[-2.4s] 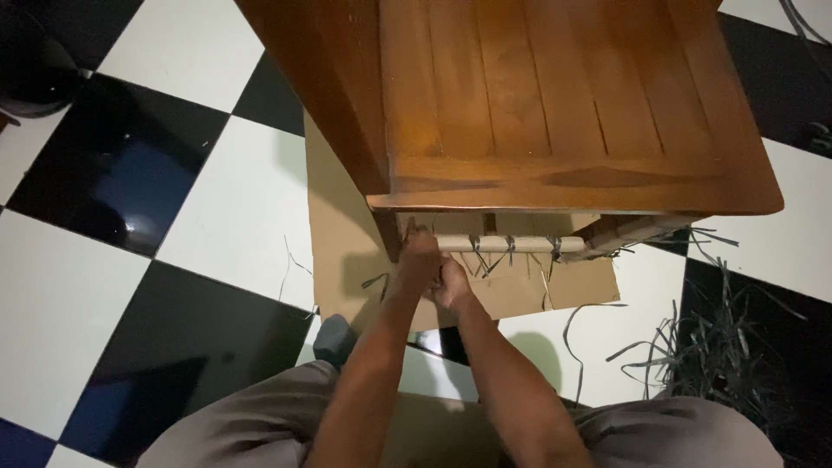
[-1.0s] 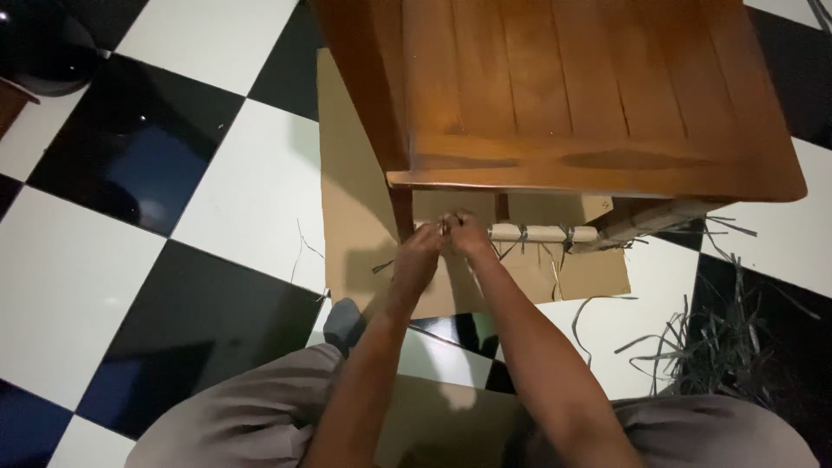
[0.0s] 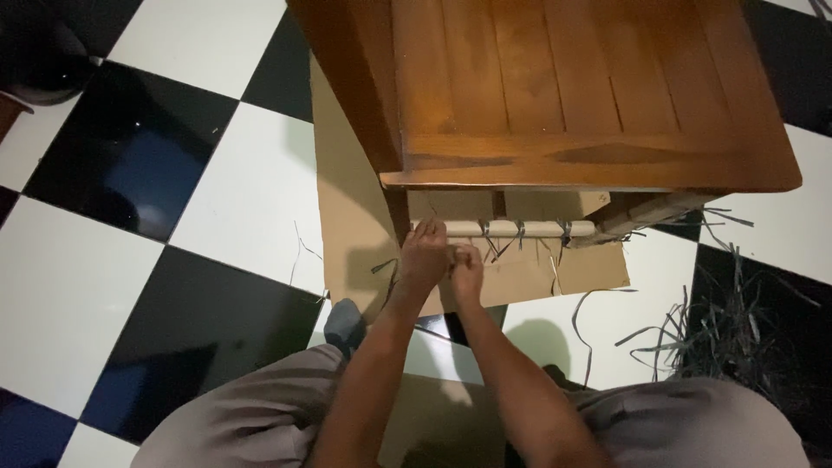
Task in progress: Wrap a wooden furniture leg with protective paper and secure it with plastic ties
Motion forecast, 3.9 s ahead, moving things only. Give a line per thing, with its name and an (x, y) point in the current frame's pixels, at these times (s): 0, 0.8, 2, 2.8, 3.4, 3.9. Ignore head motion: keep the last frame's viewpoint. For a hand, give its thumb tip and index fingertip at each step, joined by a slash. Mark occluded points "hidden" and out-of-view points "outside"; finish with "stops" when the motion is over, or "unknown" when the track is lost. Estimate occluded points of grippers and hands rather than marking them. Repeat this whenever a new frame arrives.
left hand: (448, 240)/(438, 224) (449, 248)/(443, 249) (440, 252)/(443, 253) (436, 247)/(436, 251) (443, 236)/(441, 239) (426, 235)/(433, 234)
right hand: (460, 248)/(454, 247) (449, 245)/(442, 246) (442, 236)/(443, 237) (444, 245)/(442, 237) stops

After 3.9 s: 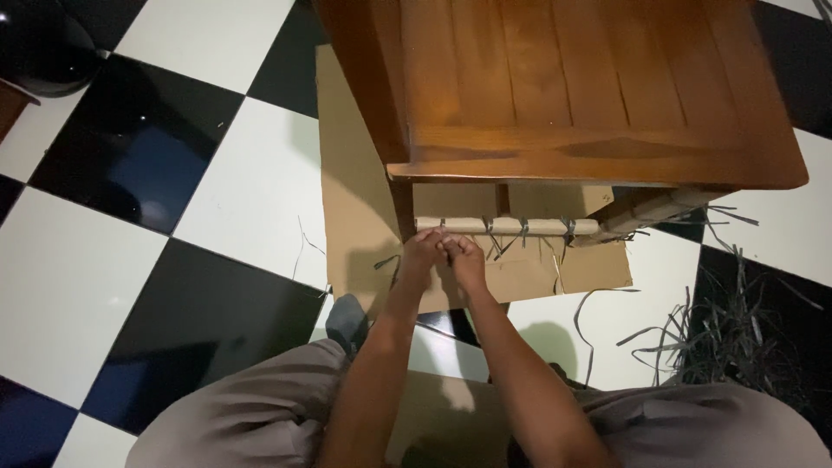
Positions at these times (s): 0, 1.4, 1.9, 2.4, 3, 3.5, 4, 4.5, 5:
right hand: (446, 240)/(442, 242) (447, 242)/(445, 239) (450, 246)/(451, 249) (449, 250)/(445, 244) (444, 240)/(442, 231) (445, 234)/(444, 232) (454, 228)/(454, 226) (447, 230)/(445, 227) (448, 236)/(443, 230)

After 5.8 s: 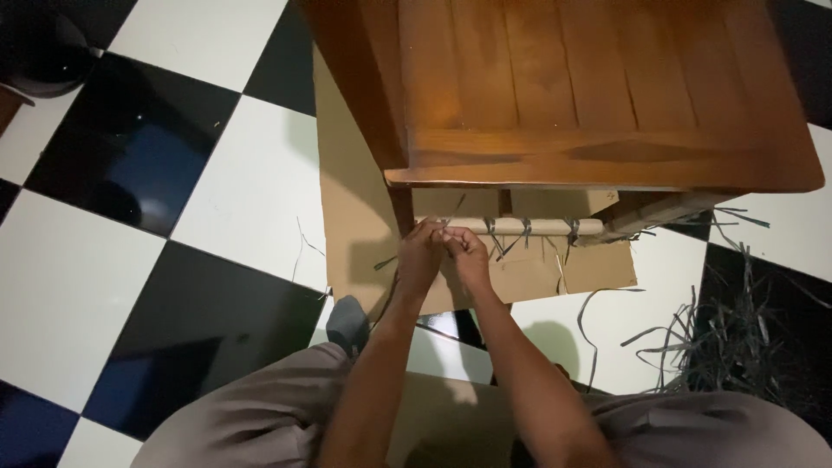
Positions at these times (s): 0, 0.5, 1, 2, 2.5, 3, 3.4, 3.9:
dark plastic tie strip: (390, 264) (390, 264) (390, 264) (390, 268) (403, 280) (429, 281) (430, 309) (431, 313)
left hand: (440, 235)/(442, 236) (439, 235)/(431, 237) (435, 227)/(431, 231) (389, 284)/(391, 278) (400, 304)/(399, 299) (427, 291)/(423, 280) (441, 310)/(437, 301) (438, 311)/(431, 304)
right hand: (447, 238)/(444, 230) (452, 246)/(449, 248) (447, 266)/(448, 272) (459, 296)/(458, 298) (452, 309)/(449, 308) (454, 304)/(448, 303) (450, 307)/(447, 301) (446, 320)/(444, 313)

